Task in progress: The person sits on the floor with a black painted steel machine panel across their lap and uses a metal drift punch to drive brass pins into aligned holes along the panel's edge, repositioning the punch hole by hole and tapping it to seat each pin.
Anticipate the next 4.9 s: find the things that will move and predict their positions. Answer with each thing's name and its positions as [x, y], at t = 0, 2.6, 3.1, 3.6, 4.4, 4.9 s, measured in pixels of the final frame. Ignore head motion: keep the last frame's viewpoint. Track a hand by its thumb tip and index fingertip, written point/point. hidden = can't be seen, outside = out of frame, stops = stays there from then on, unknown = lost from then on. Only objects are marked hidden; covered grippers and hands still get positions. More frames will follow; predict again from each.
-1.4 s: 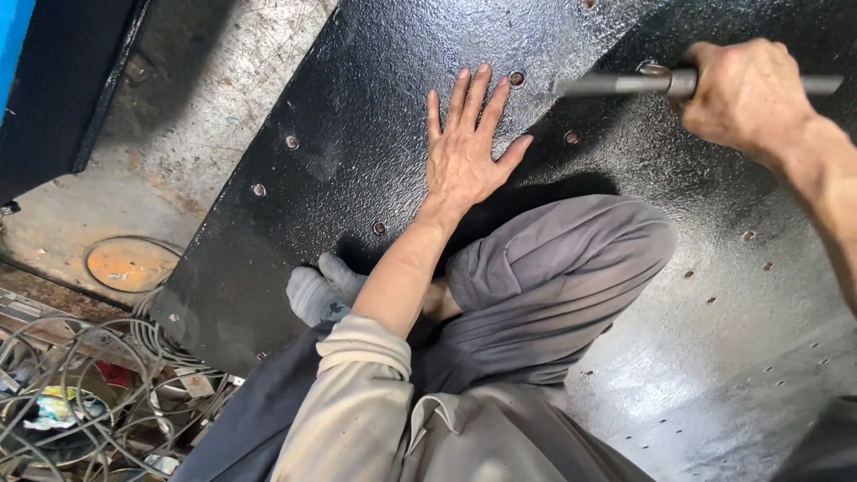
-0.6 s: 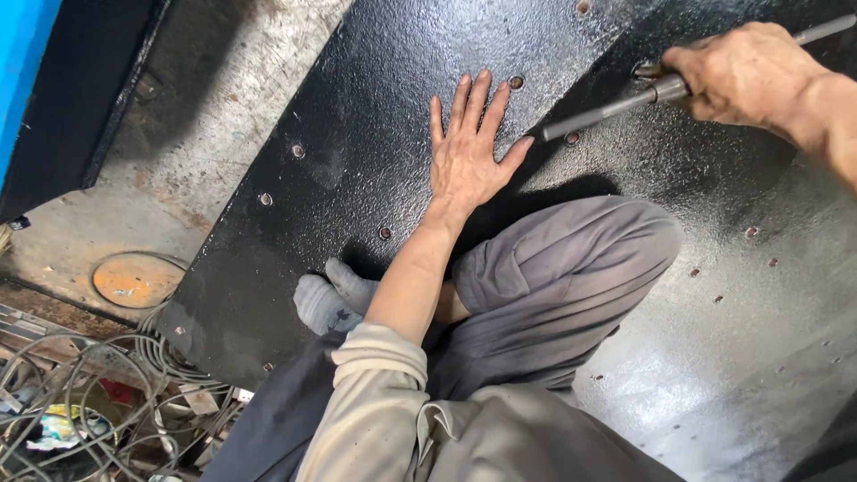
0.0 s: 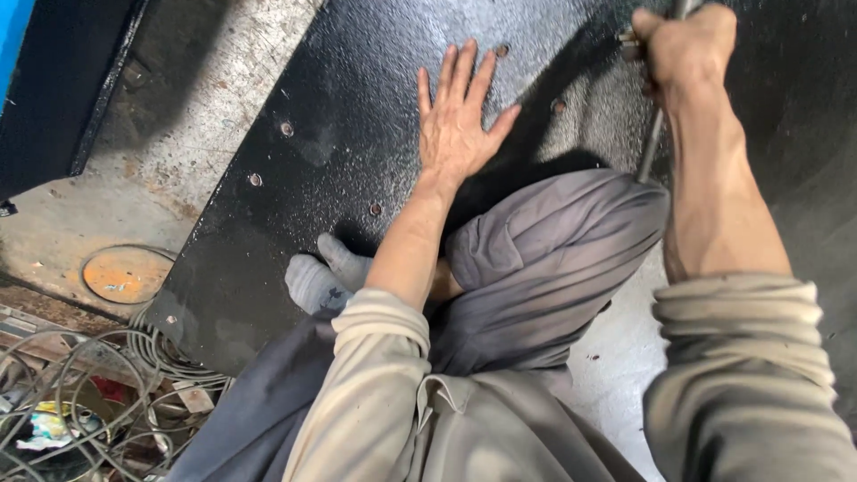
steel T-handle tap wrench with brass-colored bit: [668, 74] hidden [677, 47] [663, 52] [673, 37] [666, 31]
left hand: [516, 109]/[489, 50] [501, 109]/[480, 48] [500, 106]/[479, 47] [494, 104]/[472, 45] stops

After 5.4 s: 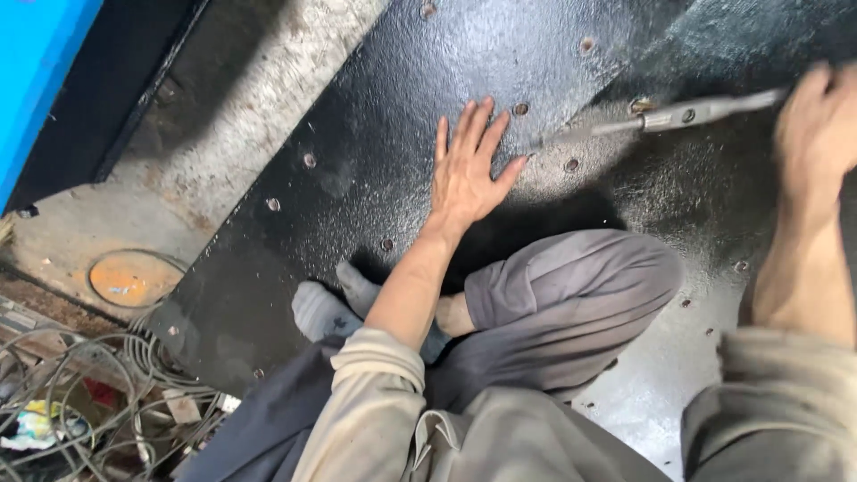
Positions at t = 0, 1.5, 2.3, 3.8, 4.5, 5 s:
steel T-handle tap wrench with brass-colored bit: [688, 115] [694, 124] [704, 129] [701, 92] [706, 99] [667, 99]
right hand: [819, 103]/[814, 107] [835, 141]/[793, 129] [598, 152]/[604, 154] [655, 109]/[726, 56] [689, 100]/[783, 48] [670, 114]/[680, 92]

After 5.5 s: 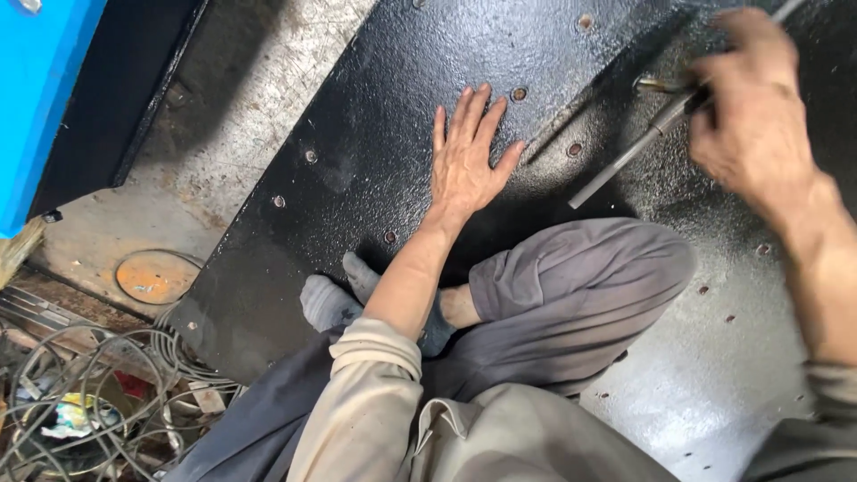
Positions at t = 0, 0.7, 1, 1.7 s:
steel T-handle tap wrench with brass-colored bit: [684, 103] [711, 96] [625, 139] [463, 221]
left hand: [519, 144]/[500, 96] [517, 140]/[493, 93] [531, 164]/[512, 112] unknown
right hand: [704, 117]/[678, 80] [697, 90]/[712, 92] unknown

